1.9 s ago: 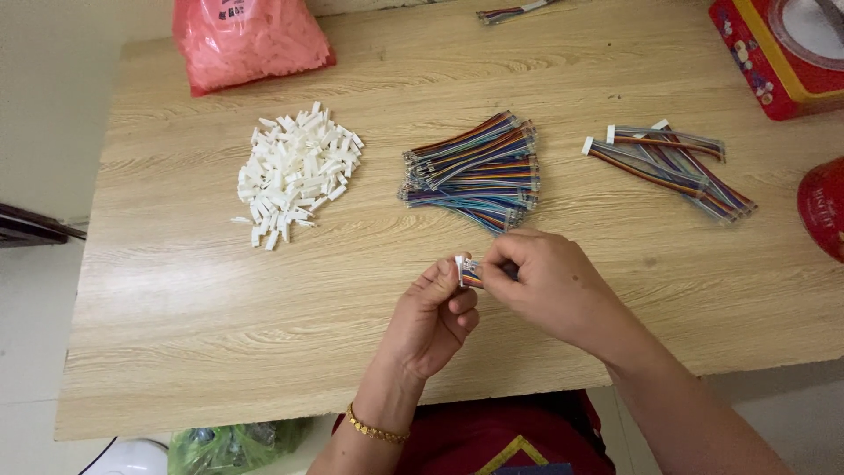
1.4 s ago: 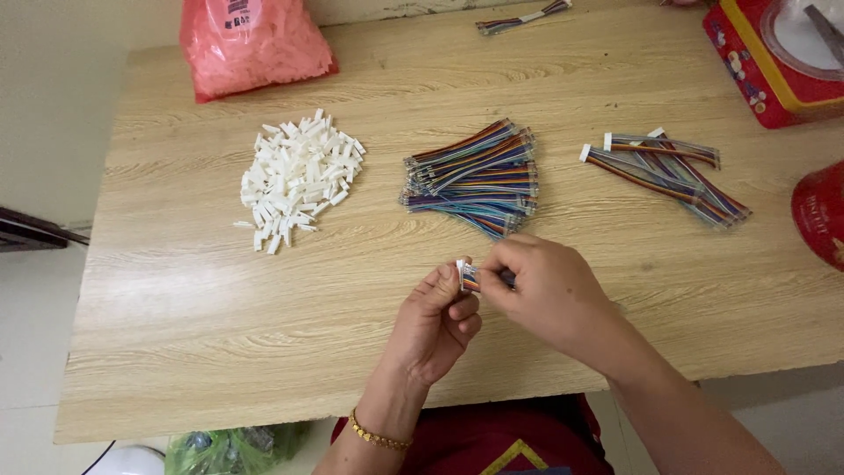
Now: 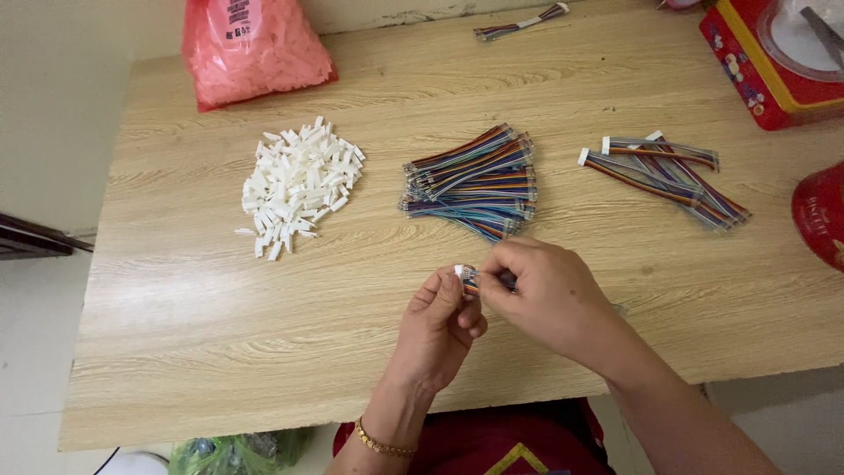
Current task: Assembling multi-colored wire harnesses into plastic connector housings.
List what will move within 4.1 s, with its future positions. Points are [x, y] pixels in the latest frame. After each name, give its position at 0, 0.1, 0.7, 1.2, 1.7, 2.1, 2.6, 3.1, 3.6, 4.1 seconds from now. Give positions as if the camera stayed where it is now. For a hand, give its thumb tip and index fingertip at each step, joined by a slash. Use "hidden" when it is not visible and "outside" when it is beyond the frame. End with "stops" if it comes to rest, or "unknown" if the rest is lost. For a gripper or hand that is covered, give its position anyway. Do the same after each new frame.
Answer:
multi-colored ribbon wire: [509, 282] [507, 282] [510, 283] [509, 284] [514, 286] [516, 290] [546, 291] [542, 290] [511, 294] [515, 294]
left hand: [445, 274]/[466, 281] [445, 274]/[465, 280] [457, 279]/[472, 275] [458, 279]/[471, 275] [461, 281]/[474, 278] [467, 285]/[476, 277] [470, 286]/[479, 281] [462, 278]/[474, 275] [452, 271]/[467, 273] [458, 271]/[469, 269]

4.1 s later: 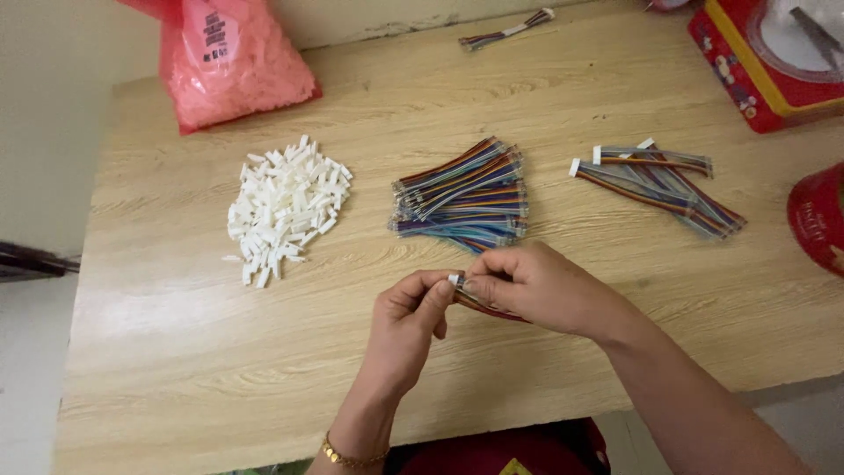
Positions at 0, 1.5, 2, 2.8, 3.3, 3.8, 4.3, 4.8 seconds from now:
multi-colored ribbon wire: [504, 309] hidden [604, 219] stops
white connector housing: [454, 280] hidden [566, 172] stops
multi-colored ribbon wire: hidden [456, 170] [407, 247] [425, 248] [437, 255] [457, 250] [457, 262] [475, 258]
left hand: [447, 285]/[459, 283] [446, 263]/[456, 254] [456, 248]/[471, 247] [463, 269]/[477, 281] [439, 263]/[442, 283] [378, 246]/[391, 244] [426, 262]/[432, 264] [440, 270]/[451, 273]
right hand: [467, 291]/[474, 300] [515, 162]/[520, 157] [472, 296]/[487, 255] [504, 270]/[499, 268] [514, 277]/[513, 274] [536, 252]/[535, 254] [443, 274]/[443, 258] [454, 282]/[445, 276]

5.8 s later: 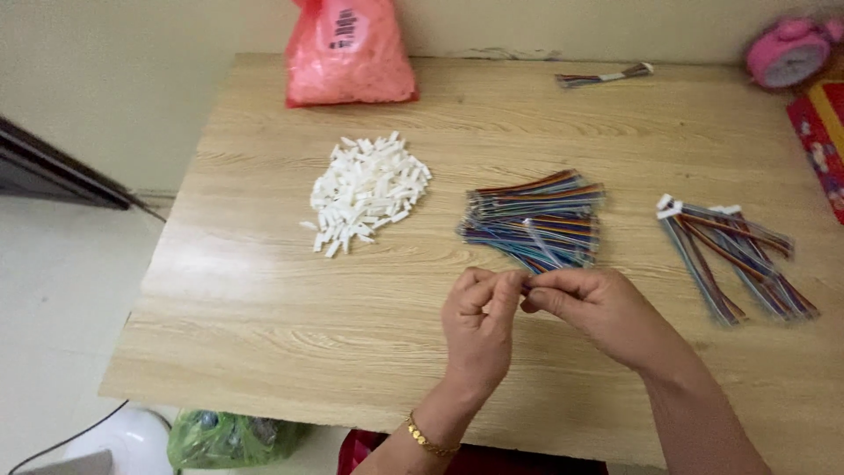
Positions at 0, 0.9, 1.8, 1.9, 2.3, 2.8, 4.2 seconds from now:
multi-colored ribbon wire: [561, 273] [563, 276] [570, 279] [576, 283] [578, 293] [574, 295] [580, 309]
left hand: [518, 280]/[527, 278] [504, 278]/[515, 281] [444, 259]/[448, 243] [386, 240]/[389, 232] [373, 239]/[379, 231] [369, 236]/[370, 230] [491, 295]/[504, 274]
right hand: [535, 297]/[521, 294] [527, 292]/[521, 300] [528, 286]/[532, 296] [533, 289]/[539, 303] [540, 297]/[538, 306] [537, 300]/[530, 307] [534, 319]/[542, 328]

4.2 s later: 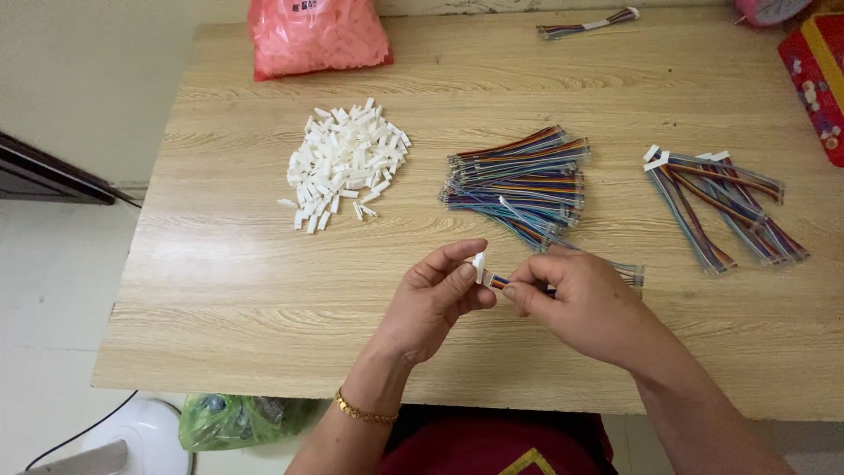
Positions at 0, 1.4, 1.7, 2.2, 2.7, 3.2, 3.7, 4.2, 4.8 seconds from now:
multi-colored ribbon wire: [559, 277] [564, 277] [566, 278] [567, 279] [562, 278] [576, 281] [581, 280] [584, 278] [586, 276]
left hand: [469, 269]/[483, 246] [473, 274]/[482, 254] [474, 274]/[482, 254] [475, 274]/[484, 254] [475, 279]/[483, 255] stops

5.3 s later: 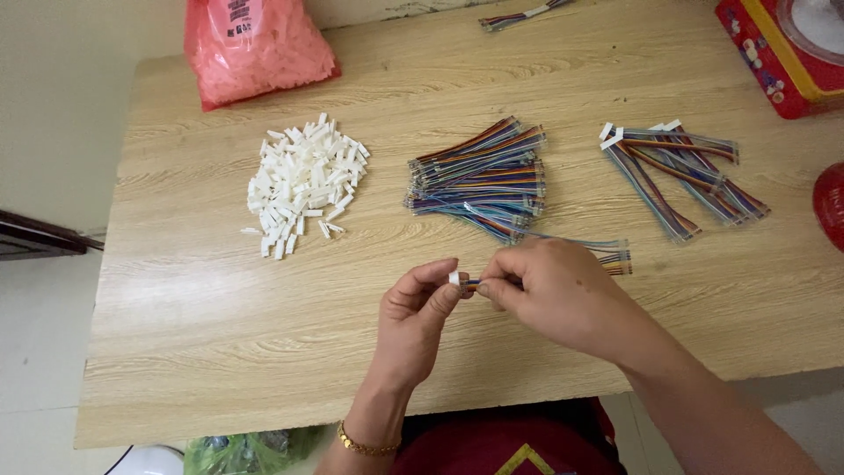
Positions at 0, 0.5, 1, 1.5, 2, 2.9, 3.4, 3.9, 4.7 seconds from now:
left hand: [456, 288]/[456, 265] [455, 284]/[457, 261] [456, 282]/[455, 259] [463, 291]/[462, 271] [462, 286]/[467, 262] [459, 284]/[466, 265] [458, 284]/[467, 264] [467, 293]/[472, 272] [460, 289]/[466, 272]
right hand: [479, 290]/[488, 285] [480, 289]/[487, 281] [477, 289]/[487, 291] [491, 290]/[491, 291] [481, 283]/[481, 279] [479, 299]/[498, 300] [472, 295]/[493, 305] [480, 298]/[487, 303] [468, 301]/[491, 316]

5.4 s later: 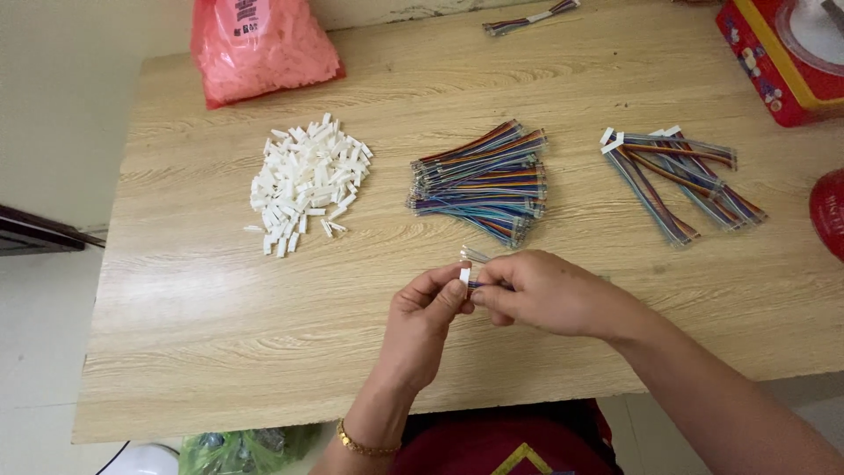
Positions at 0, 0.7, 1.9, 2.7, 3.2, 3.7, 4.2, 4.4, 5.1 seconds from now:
multi-colored ribbon wire: [538, 281] [535, 279] [484, 293] [486, 290] [487, 271] [490, 284] [496, 295] [497, 301] [506, 292]
white connector housing: [464, 276] [452, 275] hidden hidden [424, 243] hidden hidden hidden [452, 281]
left hand: [460, 284]/[468, 269] [448, 286]/[454, 268] [502, 298]/[490, 283] [448, 266]/[449, 279] [449, 255]/[454, 269] [459, 261]/[470, 267] [464, 273]/[467, 278] [459, 271]/[466, 280] [449, 281]/[461, 274]
right hand: [473, 298]/[487, 310] [468, 307]/[475, 293] [511, 286]/[501, 294] [532, 289]/[528, 299] [513, 263]/[509, 248] [481, 271]/[482, 275] [485, 278]/[488, 289] [479, 275]/[478, 284] [488, 278]/[496, 286]

